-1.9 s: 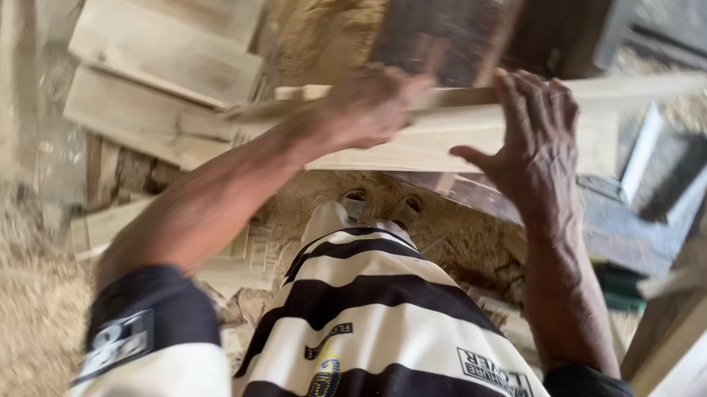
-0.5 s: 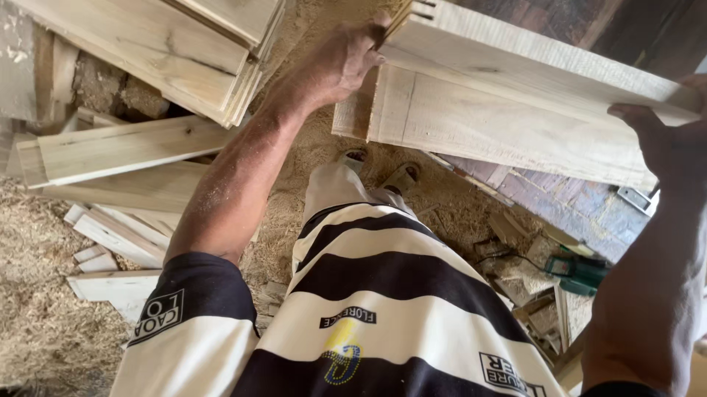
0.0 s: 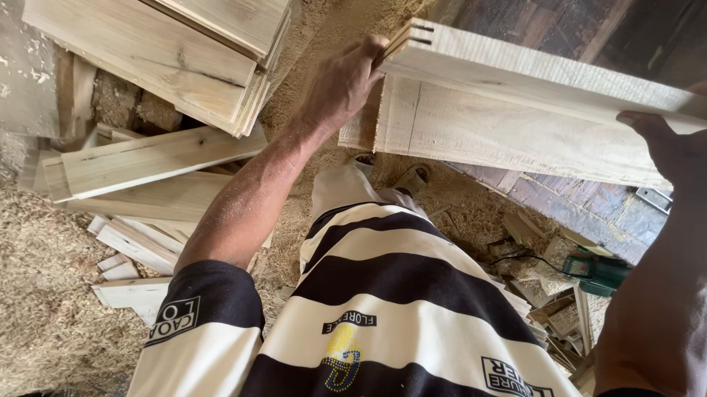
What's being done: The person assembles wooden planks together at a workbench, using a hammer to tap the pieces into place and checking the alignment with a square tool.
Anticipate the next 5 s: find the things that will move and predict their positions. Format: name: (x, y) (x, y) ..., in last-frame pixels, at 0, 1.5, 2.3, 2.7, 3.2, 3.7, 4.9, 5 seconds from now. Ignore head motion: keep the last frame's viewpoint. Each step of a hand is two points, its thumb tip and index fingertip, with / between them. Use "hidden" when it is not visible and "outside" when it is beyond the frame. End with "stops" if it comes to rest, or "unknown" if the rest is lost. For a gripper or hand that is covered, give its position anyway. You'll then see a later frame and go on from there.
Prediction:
wide grooved plank with a knot: (558, 77) (429, 54) (512, 54) (508, 52) (578, 46) (558, 42) (602, 61) (599, 75)
narrow plank with tenon ends: (519, 135) (469, 136) (469, 125) (475, 125) (529, 132) (521, 129) (528, 132) (528, 132)
left hand: (382, 60)/(380, 50) (304, 64)/(295, 44) (282, 35)/(275, 22) (289, 57)/(280, 21) (319, 30)/(315, 25) (353, 47)/(343, 33) (357, 76)/(330, 32) (347, 92)/(315, 65)
right hand: (629, 106)/(610, 105) (670, 220)/(641, 218) outside outside outside outside (640, 90)/(703, 69) (625, 91)/(688, 74)

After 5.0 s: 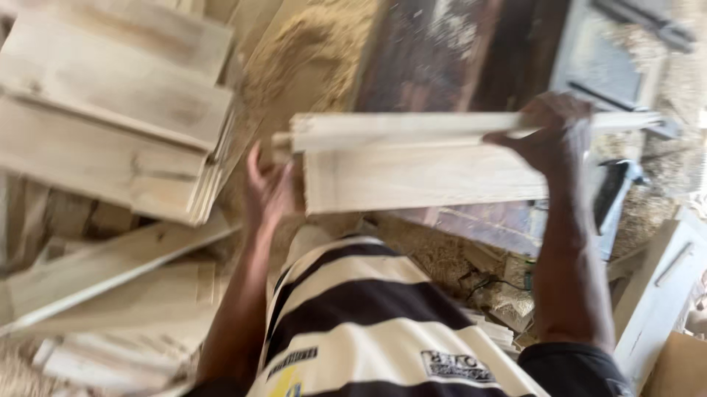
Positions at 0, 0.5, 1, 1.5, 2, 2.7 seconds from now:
wide grooved plank with a knot: (470, 128) (451, 137) (452, 126) (448, 118) (414, 153) (385, 132)
narrow plank with tenon ends: (431, 179) (420, 180) (430, 179) (426, 174) (386, 201) (385, 188)
left hand: (288, 170)/(260, 154) (271, 189)/(257, 187) (268, 188)/(245, 180) (287, 189)/(299, 189) (232, 197)/(236, 201) (372, 215)/(364, 194)
right hand: (489, 136)/(523, 119) (467, 151)/(507, 130) (458, 141)/(492, 108) (490, 136)/(515, 118) (439, 171)/(472, 154) (441, 155)/(477, 139)

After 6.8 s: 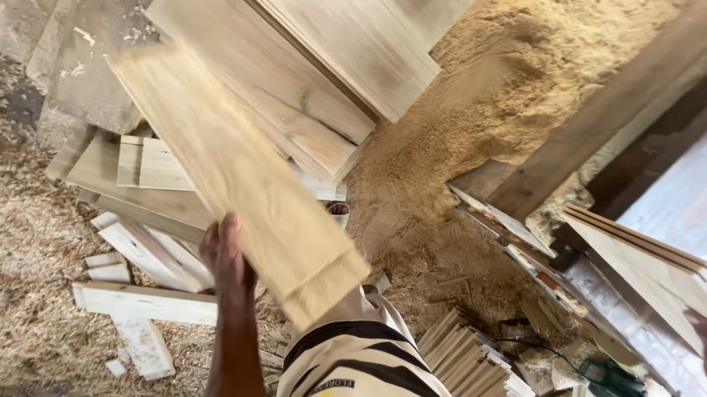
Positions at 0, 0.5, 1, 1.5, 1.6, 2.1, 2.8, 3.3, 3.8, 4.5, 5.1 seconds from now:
wide grooved plank with a knot: hidden (663, 297) (702, 291) (530, 205) (573, 228) (598, 223) (598, 230) (609, 228) (590, 223) (612, 235) (611, 229)
narrow plank with tenon ends: (241, 185) (352, 15) stops
left hand: (232, 215)/(242, 225) (407, 109)/(399, 111) (604, 173)/(561, 161) (530, 93)/(496, 73) (569, 138)/(594, 82) (683, 304)/outside (666, 313)/outside (663, 323)/outside (638, 324)/(686, 269) (658, 306)/outside (658, 278)/outside

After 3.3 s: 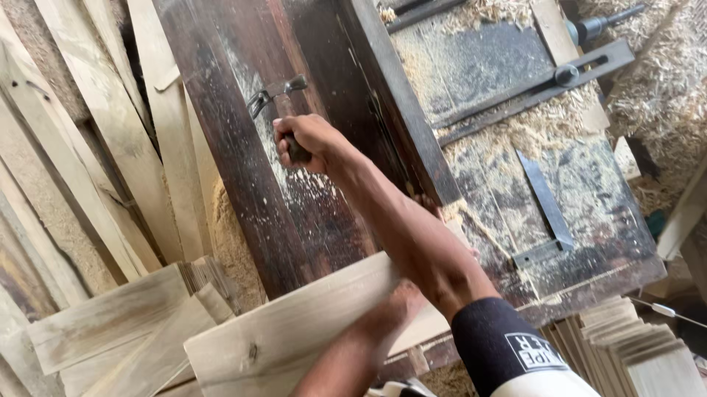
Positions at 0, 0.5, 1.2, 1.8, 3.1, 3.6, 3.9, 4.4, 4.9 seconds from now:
wide grooved plank with a knot: (323, 325) (324, 321) (339, 313) (333, 311) (295, 241) (274, 197) (263, 170) (251, 134) (219, 122)
claw hammer: (285, 116) (283, 84) (336, 218) (389, 207) (563, 247) stops
left hand: (480, 267)/(433, 210) (480, 278)/(433, 222) (468, 251)/(422, 197) (437, 241)/(411, 194) (196, 316)/(201, 308) (179, 268)/(181, 263) (159, 240)/(164, 238) (139, 202)/(150, 202) (117, 185)/(102, 190)
right hand: (280, 124)/(279, 133) (281, 81)/(281, 88) (339, 223)/(333, 226) (390, 203)/(383, 204) (359, 203)/(374, 178) (336, 160)/(349, 139) (325, 124)/(330, 123) (307, 87)/(312, 98) (265, 97)/(277, 72)

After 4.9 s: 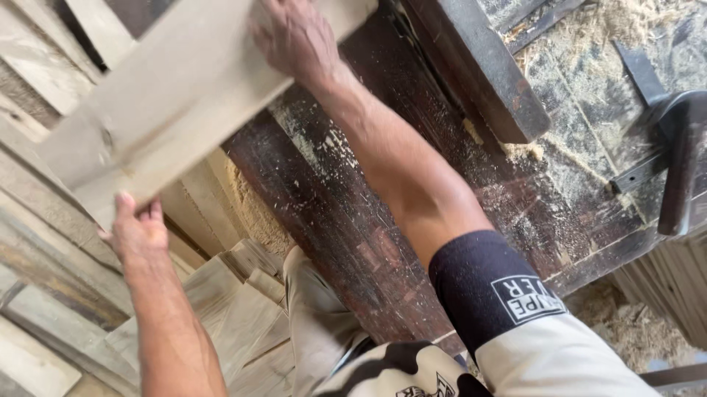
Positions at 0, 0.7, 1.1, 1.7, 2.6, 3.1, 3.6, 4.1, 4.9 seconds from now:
wide grooved plank with a knot: (204, 88) (362, 333) (379, 257) (391, 264) (483, 298) (484, 304) (491, 303) (469, 298) (443, 288)
metal try square: (646, 88) (646, 88) (646, 88) (611, 129) (576, 276) (572, 272) (577, 271) (570, 262) (672, 200)
left hand: (119, 193)/(106, 201) (204, 339)/(199, 343) (293, 267)/(279, 270) (305, 270)/(281, 266) (522, 259)/(512, 228) (524, 261)/(518, 230) (530, 264)/(524, 231) (525, 258)/(520, 226) (456, 301)/(427, 254)
right hand: (250, 40)/outside (446, 327)/(436, 312) (609, 148)/(672, 122) (597, 120)/(630, 123) (560, 319)/(564, 310) (560, 317)/(561, 307) (567, 320)/(570, 312) (563, 312)/(565, 303) (656, 234)/(663, 221)

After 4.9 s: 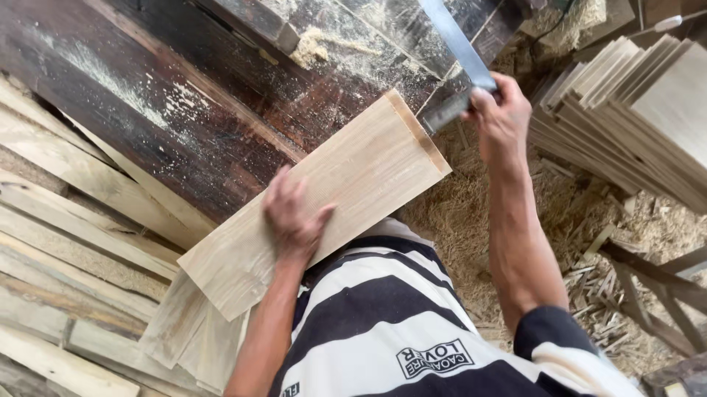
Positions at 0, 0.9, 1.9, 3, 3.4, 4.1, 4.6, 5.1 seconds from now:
wide grooved plank with a knot: (318, 204) (307, 204) (218, 179) (197, 139) (170, 120) (112, 108) (129, 154) (232, 214)
metal try square: (462, 55) (440, 21) stops
left hand: (329, 211)/(298, 180) (246, 285)/(213, 293) (138, 281)/(134, 292) (139, 237)/(153, 252) (108, 225)/(117, 244) (52, 196)/(64, 221) (79, 257)/(63, 268) (231, 313)/(189, 332)
right hand: (476, 93)/(480, 80) (437, 139)/(443, 132) (281, 87)/(304, 57) (204, 79)/(205, 46) (175, 59)/(177, 26) (123, 26)/(139, 33) (129, 109)/(123, 62) (232, 161)/(231, 151)

